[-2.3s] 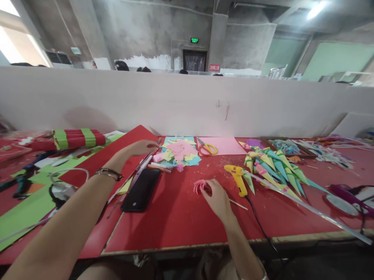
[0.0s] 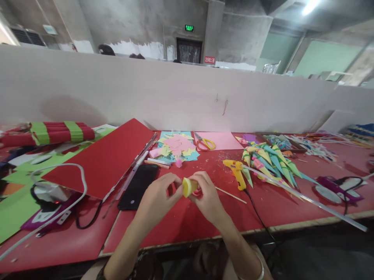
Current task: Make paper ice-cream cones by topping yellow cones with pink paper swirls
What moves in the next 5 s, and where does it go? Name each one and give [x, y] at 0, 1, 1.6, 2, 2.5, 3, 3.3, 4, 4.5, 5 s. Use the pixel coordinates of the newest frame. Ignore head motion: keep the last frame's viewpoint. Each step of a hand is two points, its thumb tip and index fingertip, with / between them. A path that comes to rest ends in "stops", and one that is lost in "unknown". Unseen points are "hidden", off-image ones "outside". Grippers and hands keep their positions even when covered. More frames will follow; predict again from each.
yellow paper cone: [186, 187] [180, 191] [168, 194] [170, 193] [172, 188] [173, 191] [175, 194] [167, 188] [157, 194] [157, 196]
pink paper swirl: [195, 187] [193, 190] [192, 187] [191, 186] [190, 165] stops
yellow hot glue gun: [236, 170] [236, 170] [236, 170] [236, 170] [236, 170] [236, 170] [236, 170] [229, 164] [203, 185] [196, 186]
left hand: [181, 185]/[180, 189] [186, 192]/[190, 193] [177, 193]/[166, 200] [179, 192]/[169, 198] [176, 188]/[174, 188] [183, 196]/[174, 191] [183, 197]/[172, 204] [172, 187]/[168, 189] [166, 183]/[161, 192] [166, 183]/[161, 192]
right hand: [187, 191]/[186, 181] [188, 203]/[187, 181] [194, 187]/[192, 176] [192, 180]/[190, 180] [191, 161]/[189, 161] [207, 191]/[204, 180] [241, 181]/[248, 173] [229, 173]/[228, 167] [197, 195]/[205, 191] [194, 199]/[199, 191]

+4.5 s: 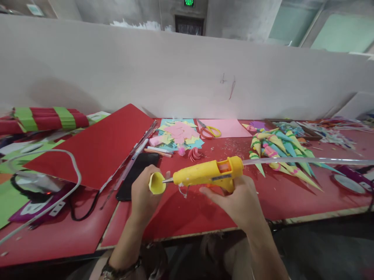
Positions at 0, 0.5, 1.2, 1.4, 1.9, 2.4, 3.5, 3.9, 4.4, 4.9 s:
yellow paper cone: [157, 184] [157, 187] [158, 188] [158, 188] [162, 184] [167, 182] [169, 179] [170, 180] [172, 177] [171, 176]
yellow hot glue gun: [210, 173] [201, 175] [200, 176] [201, 176] [202, 174] [204, 171] [203, 170] [204, 169] [204, 166] [203, 165]
left hand: [166, 172]/[161, 182] [166, 172]/[161, 182] [168, 173]/[163, 182] [168, 172]/[164, 182] [167, 171]/[164, 180] [166, 172]/[165, 177] [167, 179]/[167, 172] [168, 181]/[168, 173] [170, 181]/[171, 173] [172, 181]/[172, 174]
right hand: [204, 185]/[213, 180] [200, 189]/[205, 180] [209, 191]/[207, 186] [212, 190]/[208, 185] [216, 187]/[210, 180] [219, 184]/[214, 174] [214, 181]/[213, 169] [217, 180]/[213, 168] [217, 178]/[213, 169] [205, 178]/[210, 165]

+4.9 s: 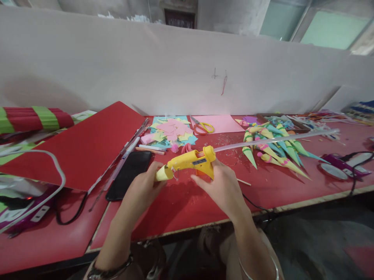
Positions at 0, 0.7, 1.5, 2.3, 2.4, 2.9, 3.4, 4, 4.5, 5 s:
yellow paper cone: [163, 173] [161, 177] [162, 175] [164, 175] [164, 176] [161, 177] [159, 175] [160, 174] [160, 173] [143, 187]
yellow hot glue gun: [194, 161] [194, 165] [197, 162] [197, 161] [196, 161] [194, 163] [198, 165] [224, 149] [230, 152] [234, 152]
left hand: [164, 178]/[164, 172] [164, 180]/[163, 175] [165, 179]/[165, 172] [167, 180]/[165, 173] [168, 180]/[166, 173] [167, 181]/[167, 178] [161, 180]/[162, 176] [162, 178]/[161, 174] [162, 178]/[162, 175] [162, 183]/[160, 185]
right hand: [196, 174]/[201, 160] [205, 178]/[205, 174] [209, 174]/[204, 162] [201, 173]/[204, 160] [201, 173]/[204, 160] [207, 176]/[202, 169] [212, 178]/[208, 172] [222, 160]/[227, 153] [233, 161]/[234, 157] [235, 162]/[240, 157]

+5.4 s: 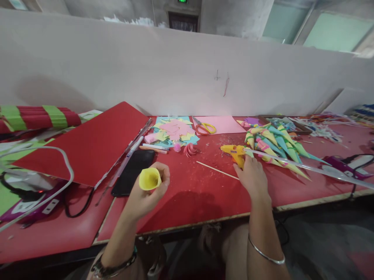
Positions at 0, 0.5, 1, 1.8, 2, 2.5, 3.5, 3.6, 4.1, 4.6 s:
yellow paper cone: [150, 179] [161, 170] [166, 168] [169, 171] [169, 170] [168, 167] [168, 172] [167, 172] [169, 173] [165, 172]
yellow hot glue gun: [236, 152] [237, 146] [218, 158] [203, 161] [203, 160] [207, 157] [230, 154] [230, 152] [239, 150] [240, 149]
right hand: [236, 164]/[244, 158] [238, 156]/[240, 150] [209, 168]/[216, 167] [209, 171]/[208, 169] [211, 170]/[209, 169] [210, 167]/[212, 162] [234, 162]/[236, 156] [235, 161]/[233, 157] [240, 161]/[242, 157] [245, 160]/[245, 155]

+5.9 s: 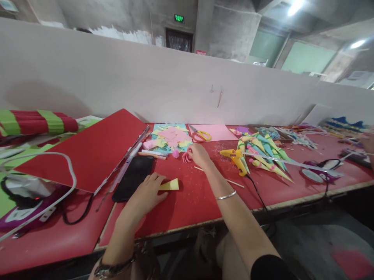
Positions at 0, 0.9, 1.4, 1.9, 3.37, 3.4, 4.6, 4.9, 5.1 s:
yellow paper cone: [169, 185] [174, 185] [177, 185] stops
pink paper swirl: [188, 156] [182, 195] [186, 192] [186, 185] [182, 187] [182, 187] [193, 178] stops
left hand: [165, 191]/[168, 184] [191, 205]/[190, 192] [195, 197]/[192, 193] [190, 186]/[193, 179] [189, 189]/[185, 189] [188, 189]/[185, 189] [191, 189]/[192, 173] [192, 184]/[192, 174] [191, 185]/[192, 176]
right hand: [190, 152]/[186, 153] [195, 188]/[188, 193] [197, 186]/[190, 191] [186, 191]/[186, 183] [184, 194]/[183, 177] [183, 195]/[184, 175] [192, 180]/[192, 174] [194, 178]/[195, 173] [194, 177]/[196, 176]

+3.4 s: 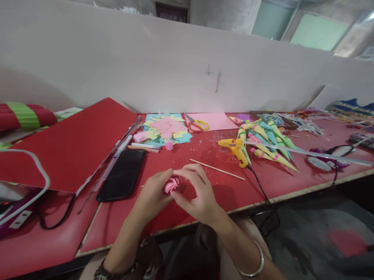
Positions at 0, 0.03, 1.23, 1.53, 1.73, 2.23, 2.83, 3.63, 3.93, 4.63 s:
pink paper swirl: [172, 185] [171, 185] [185, 173] [188, 174] stops
left hand: [180, 186]/[177, 186] [179, 186]/[176, 186] [183, 187]/[184, 168] [183, 181]/[184, 169] [182, 182]/[183, 171] [182, 178]/[183, 173] [180, 173]/[184, 171] [185, 176]/[184, 168] [183, 177]/[183, 169] [182, 174]/[182, 167]
right hand: [172, 194]/[171, 175] [171, 196]/[172, 172] [183, 177]/[183, 169] [185, 174]/[187, 169] [185, 174]/[187, 171] [183, 175]/[185, 168] [181, 182]/[184, 166] [186, 173]/[188, 166] [186, 171]/[189, 166] [184, 174]/[183, 168]

